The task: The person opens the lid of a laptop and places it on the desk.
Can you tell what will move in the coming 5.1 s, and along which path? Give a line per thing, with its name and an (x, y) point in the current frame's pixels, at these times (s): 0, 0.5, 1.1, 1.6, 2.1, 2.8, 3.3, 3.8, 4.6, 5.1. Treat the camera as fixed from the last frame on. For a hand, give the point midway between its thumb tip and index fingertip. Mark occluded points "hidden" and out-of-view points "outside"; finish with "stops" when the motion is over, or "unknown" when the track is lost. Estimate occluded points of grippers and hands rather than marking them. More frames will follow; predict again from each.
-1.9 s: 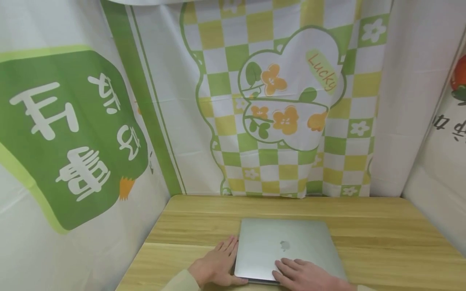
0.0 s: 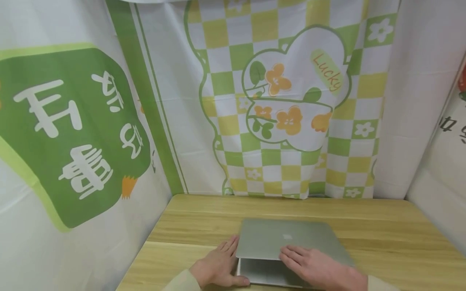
silver laptop: (291, 252) (292, 252) (292, 251) (291, 252) (291, 251) (291, 252) (292, 250) (291, 248) (291, 244) (291, 242)
right hand: (278, 266) (279, 255) (280, 248) (283, 239) (283, 228) (282, 222) (280, 216) (280, 210) (277, 200) (276, 195)

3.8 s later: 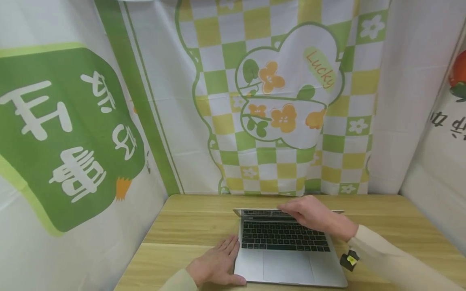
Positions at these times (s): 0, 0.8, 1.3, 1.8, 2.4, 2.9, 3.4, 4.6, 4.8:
silver laptop: (287, 246) (287, 242) (287, 240) (286, 239) (286, 236) (286, 235) (286, 233) stops
right hand: (276, 208) (273, 198) (272, 193) (273, 190) (274, 184) (275, 181) (276, 177) (291, 174) (292, 175)

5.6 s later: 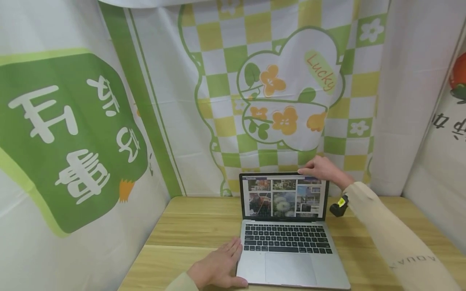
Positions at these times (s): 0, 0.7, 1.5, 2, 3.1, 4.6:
right hand: (298, 173) (300, 170) (304, 168) (305, 169) (308, 166) (313, 168)

